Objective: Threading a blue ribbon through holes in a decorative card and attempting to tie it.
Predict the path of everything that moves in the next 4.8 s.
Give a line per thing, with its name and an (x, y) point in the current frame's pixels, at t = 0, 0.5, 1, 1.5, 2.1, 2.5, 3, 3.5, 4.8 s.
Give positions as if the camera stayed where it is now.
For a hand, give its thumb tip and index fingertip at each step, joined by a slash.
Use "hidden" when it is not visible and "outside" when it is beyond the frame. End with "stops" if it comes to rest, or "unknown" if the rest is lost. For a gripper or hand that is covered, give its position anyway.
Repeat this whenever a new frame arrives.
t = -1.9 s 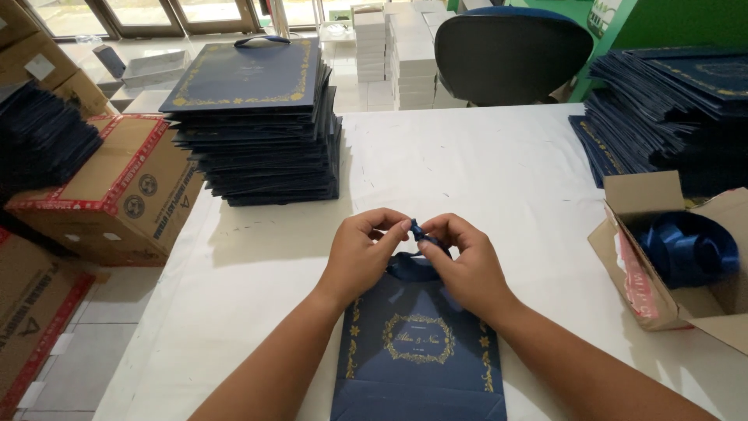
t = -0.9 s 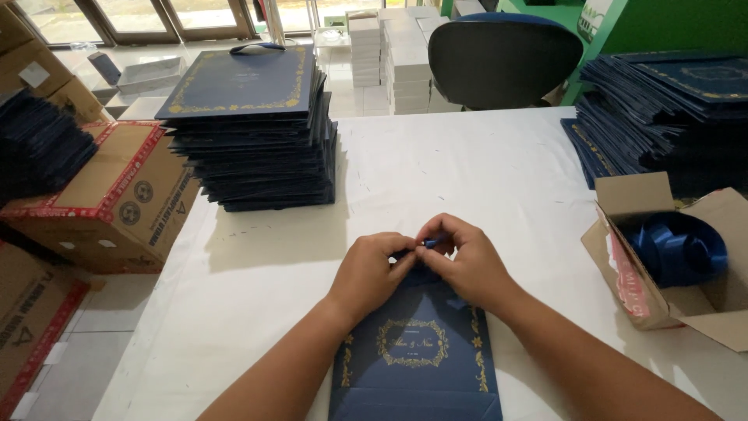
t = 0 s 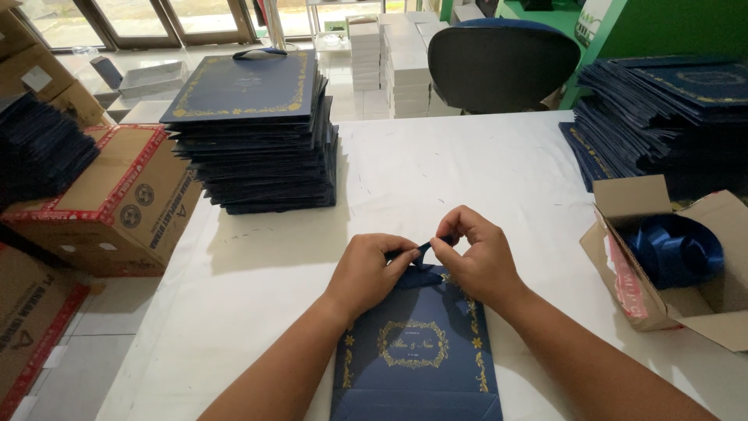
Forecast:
left hand: (415, 251)/(420, 249) (419, 245)/(423, 242) (416, 236)/(420, 231) (418, 240)/(419, 235) (423, 242)/(424, 235) (427, 241)/(425, 234) (426, 240)/(426, 237) (422, 242)/(424, 239) (422, 245)/(425, 240)
right hand: (434, 241)/(437, 239) (429, 232)/(429, 221) (428, 230)/(427, 228) (425, 237)/(429, 242) (433, 241)/(434, 248) stops

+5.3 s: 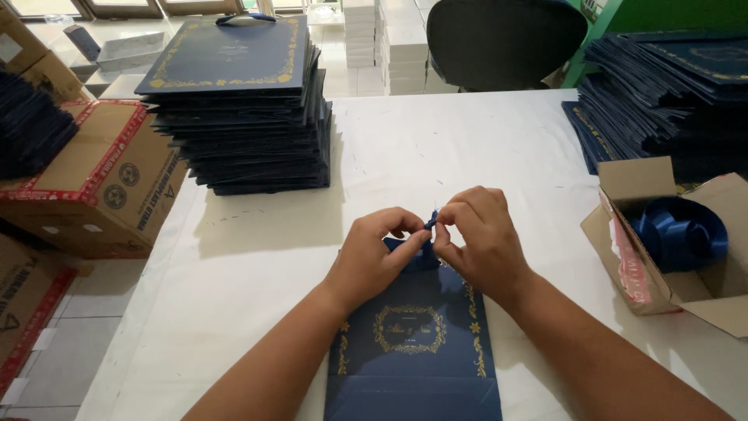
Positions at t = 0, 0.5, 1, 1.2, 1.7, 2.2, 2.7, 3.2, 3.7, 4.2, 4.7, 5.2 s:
navy paper bag with gold print: (410, 330) (410, 330) (410, 330) (410, 330) (410, 330) (410, 330) (420, 326) (488, 301) (504, 359) (492, 323) (460, 287) (385, 314)
blue satin ribbon handle: (423, 242) (421, 245) (424, 249) (423, 249) (424, 248) (423, 248) (443, 205) (454, 292) (513, 327) (493, 328) (470, 253) (358, 215)
left hand: (426, 233)/(428, 232) (419, 234)/(423, 229) (420, 236)/(423, 231) (421, 236)/(424, 232) (423, 234)/(426, 233) (423, 231)/(426, 232) (392, 237)/(387, 244) (437, 347)/(437, 357) (459, 414)/outside (433, 347)/(432, 332) (397, 258)/(398, 254) (391, 224)/(418, 217)
right hand: (438, 221)/(441, 226) (414, 248)/(415, 215) (428, 242)/(432, 234) (430, 239)/(435, 232) (438, 232)/(440, 227) (437, 234)/(436, 228) (471, 165)/(480, 152) (588, 323)/(566, 272) outside/(510, 368) (596, 407)/(615, 369) (533, 283)/(538, 299) (439, 310)/(428, 316)

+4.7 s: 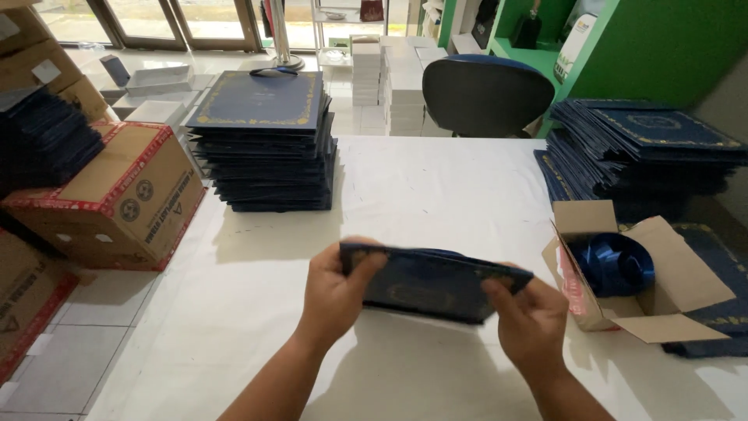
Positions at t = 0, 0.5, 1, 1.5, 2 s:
navy paper bag with gold print: (430, 282) (371, 305) (274, 45) (262, 97) (256, 94)
blue satin ribbon handle: (438, 254) (354, 223) outside (260, 65) (258, 62)
left hand: (382, 255)/(383, 252) (380, 233)/(402, 229) (383, 256)/(390, 252) (384, 269)/(389, 260) (378, 264)/(384, 263)
right hand: (489, 283)/(494, 297) (414, 302)/(405, 308) (346, 63)/(343, 64) (310, 95)/(322, 84) (281, 83)/(303, 66)

